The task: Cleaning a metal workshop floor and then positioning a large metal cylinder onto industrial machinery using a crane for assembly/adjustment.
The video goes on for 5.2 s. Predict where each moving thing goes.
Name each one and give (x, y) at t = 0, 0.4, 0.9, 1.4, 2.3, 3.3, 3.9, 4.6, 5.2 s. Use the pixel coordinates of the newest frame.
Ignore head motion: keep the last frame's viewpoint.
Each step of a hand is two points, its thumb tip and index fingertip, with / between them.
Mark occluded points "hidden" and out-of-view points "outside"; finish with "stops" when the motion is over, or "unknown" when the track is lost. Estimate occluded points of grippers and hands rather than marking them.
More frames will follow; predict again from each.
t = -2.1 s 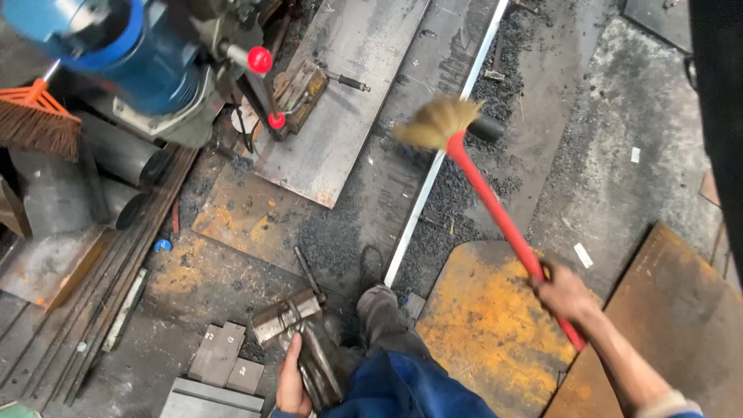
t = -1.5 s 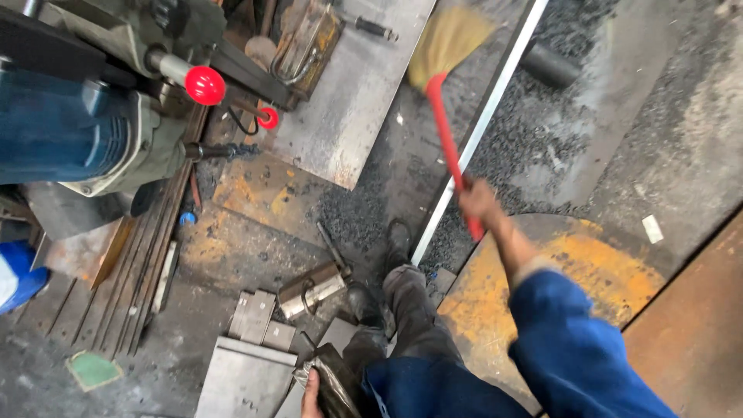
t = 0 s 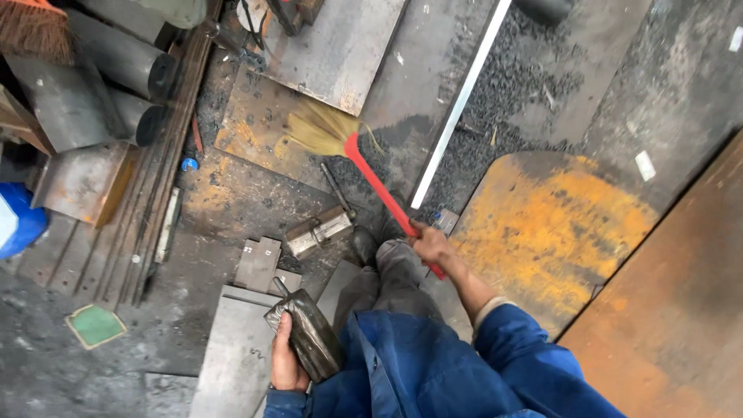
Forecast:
straw broom with red handle: (369, 176) (410, 247) (409, 222) (418, 256) (560, 319) (580, 345) (571, 201) outside outside
plastic-wrapped crane remote control: (308, 336) (316, 329) (315, 327) (315, 325) (337, 299) (374, 324) (343, 320) (330, 315) (375, 276)
left hand: (283, 315)/(301, 307) (290, 310)/(306, 301) (286, 310)/(303, 299) (287, 306)/(303, 296) (313, 270)/(331, 266) (361, 295)/(375, 293) (314, 296)/(334, 286) (300, 298)/(324, 290) (371, 284)/(371, 245)
right hand: (409, 235)/(412, 213) (462, 306)/(464, 291) (468, 300)/(468, 272) (484, 319)/(478, 292) (533, 399)/(530, 399) (504, 378)/(504, 378) (506, 284)/(511, 276) (368, 221)/(378, 177) (505, 310)/(504, 305)

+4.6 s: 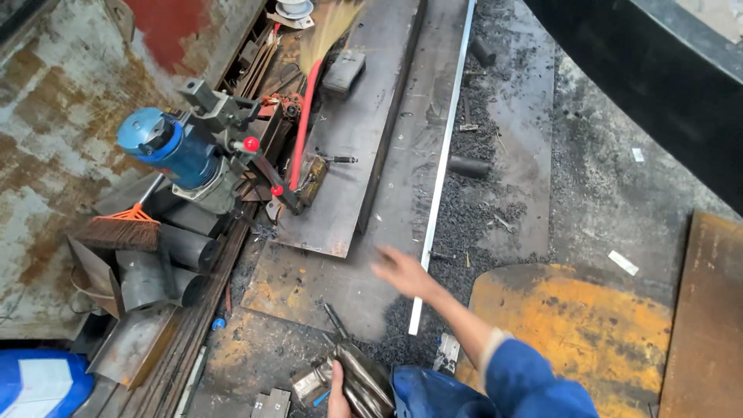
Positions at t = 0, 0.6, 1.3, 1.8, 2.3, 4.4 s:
plastic-wrapped crane remote control: (363, 381) (371, 279) (507, 313) (523, 326) (544, 294) (628, 355)
long black hollow beam: (644, 81) (644, 81) (644, 81) (644, 81) (644, 81) outside
left hand: (336, 363)/(357, 356) (365, 278)/(366, 261) (515, 318)/(506, 278) (532, 326)/(524, 287) (554, 303)/(546, 264) (643, 373)/(607, 337)
right hand: (374, 268)/(380, 244) (558, 383)/(558, 381) (613, 372)/(618, 361) (611, 401)/(613, 390) (628, 408)/(630, 397) outside

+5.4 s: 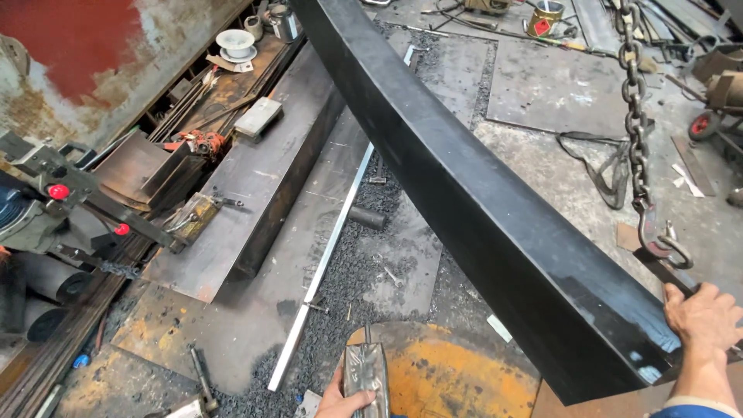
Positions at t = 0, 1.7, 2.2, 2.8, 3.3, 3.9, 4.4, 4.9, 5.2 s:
plastic-wrapped crane remote control: (366, 380) (375, 412) outside outside outside outside (180, 367) (138, 309) (156, 302)
long black hollow beam: (476, 197) hidden (472, 230) (295, 230) (252, 190) (232, 189) (239, 176) (130, 205) (63, 208)
L-shaped steel lifting hook on chain: (671, 276) hidden (713, 329) (429, 296) (284, 265) (200, 222) (217, 255) (246, 281) (251, 284)
left hand: (370, 392)/(357, 358) (378, 411)/(372, 380) outside/(333, 388) outside/(271, 403) outside/(228, 406) (194, 417)/(199, 409) (159, 364)/(171, 353) (124, 300)/(140, 289) (146, 293)/(159, 283)

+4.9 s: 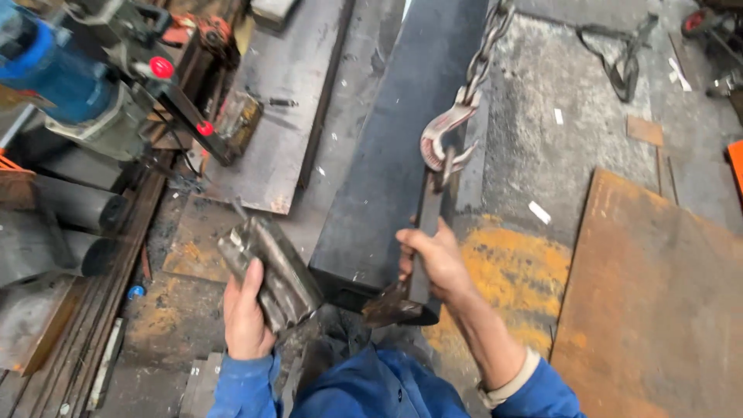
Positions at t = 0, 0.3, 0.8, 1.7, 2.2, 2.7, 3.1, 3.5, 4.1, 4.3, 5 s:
plastic-wrapped crane remote control: (271, 274) (295, 265) (319, 257) (301, 265) (275, 272) (270, 278) (269, 277) (273, 268) (290, 259) (292, 267) (303, 275)
long black hollow beam: (401, 157) (434, 175) (470, 179) (435, 151) (393, 143) (382, 127) (366, 115) (374, 131) (404, 150) (423, 153) (455, 152)
L-shaped steel lifting hook on chain: (425, 244) (485, 261) (524, 289) (454, 240) (403, 221) (402, 219) (411, 225) (425, 238) (487, 245) (506, 251) (509, 277)
left hand: (256, 265)/(259, 245) (286, 256)/(285, 238) (320, 247)/(311, 228) (306, 260)/(293, 235) (278, 268)/(262, 244) (271, 274)/(256, 250) (272, 274)/(262, 252) (272, 259)/(262, 237) (288, 248)/(282, 234) (290, 252)/(286, 237) (299, 260)/(298, 245)
right hand: (400, 236)/(413, 224) (463, 244)/(469, 228) (505, 277)/(509, 260) (434, 222)/(443, 216) (385, 209)/(398, 203) (383, 205)/(393, 195) (393, 213)/(399, 201) (406, 231)/(411, 224) (472, 242)/(470, 229) (491, 245)/(490, 233) (494, 272)/(496, 259)

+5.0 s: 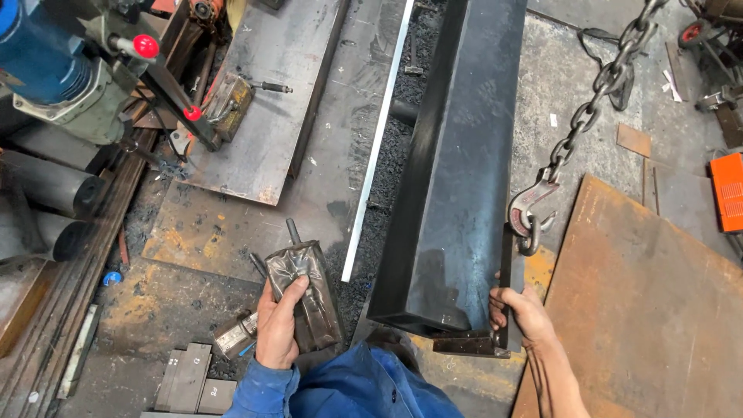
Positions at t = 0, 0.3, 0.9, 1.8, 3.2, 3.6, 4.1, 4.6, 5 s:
plastic-wrapped crane remote control: (305, 296) (318, 297) (324, 305) (324, 275) (323, 281) (329, 285) (337, 298) (319, 307) (312, 312)
long black hollow beam: (459, 168) (457, 172) (442, 166) (396, 165) (393, 137) (402, 149) (415, 160) (405, 151) (383, 145)
L-shaped steel lifting hook on chain: (509, 296) (496, 300) (456, 287) (408, 278) (410, 257) (429, 261) (431, 255) (412, 258) (374, 263)
left hand: (302, 281)/(299, 264) (317, 280)/(316, 264) (324, 287)/(323, 273) (329, 270)/(320, 251) (331, 285)/(316, 252) (337, 289)/(322, 257) (343, 301)/(329, 271) (327, 309)/(314, 287) (318, 314)/(302, 286)
right hand: (495, 291)/(496, 277) (482, 295)/(487, 284) (439, 285)/(445, 273) (396, 276)/(398, 278) (397, 255)/(399, 257) (417, 260)/(419, 266) (416, 254)/(420, 248) (397, 258)/(403, 247) (359, 261)/(368, 248)

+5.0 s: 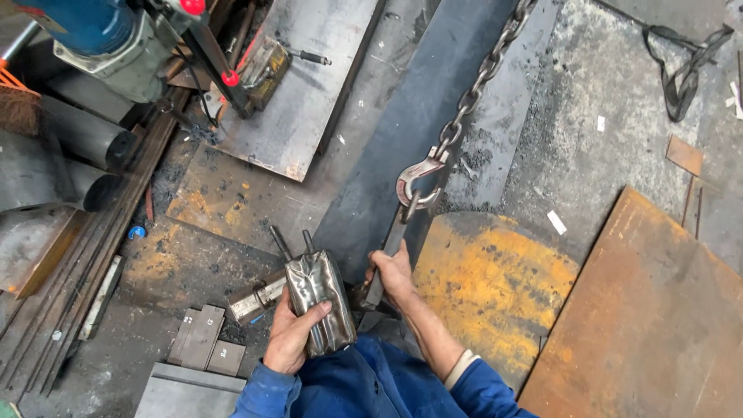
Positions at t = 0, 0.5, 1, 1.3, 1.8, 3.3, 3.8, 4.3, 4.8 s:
plastic-wrapped crane remote control: (320, 302) (307, 308) (271, 315) (257, 296) (266, 288) (254, 295) (257, 293) stops
long black hollow beam: (412, 139) (386, 115) (346, 101) (337, 110) (336, 112) (312, 101) (320, 109) (320, 121) (318, 139)
L-shaped steel lifting hook on chain: (387, 258) (354, 249) (334, 245) (353, 248) (341, 246) (340, 237) (347, 239) (352, 238) (355, 234)
left hand: (327, 305)/(313, 274) (311, 310)/(296, 280) (273, 315)/(259, 294) (260, 300)/(249, 282) (269, 288)/(258, 271) (258, 295)/(242, 272) stops
right hand: (372, 255)/(382, 242) (337, 246)/(349, 235) (317, 242)/(325, 230) (339, 249)/(341, 256) (330, 244)/(333, 248) (329, 241)/(332, 229) (335, 242)/(339, 230) (340, 239)/(345, 231) (344, 239)/(348, 231)

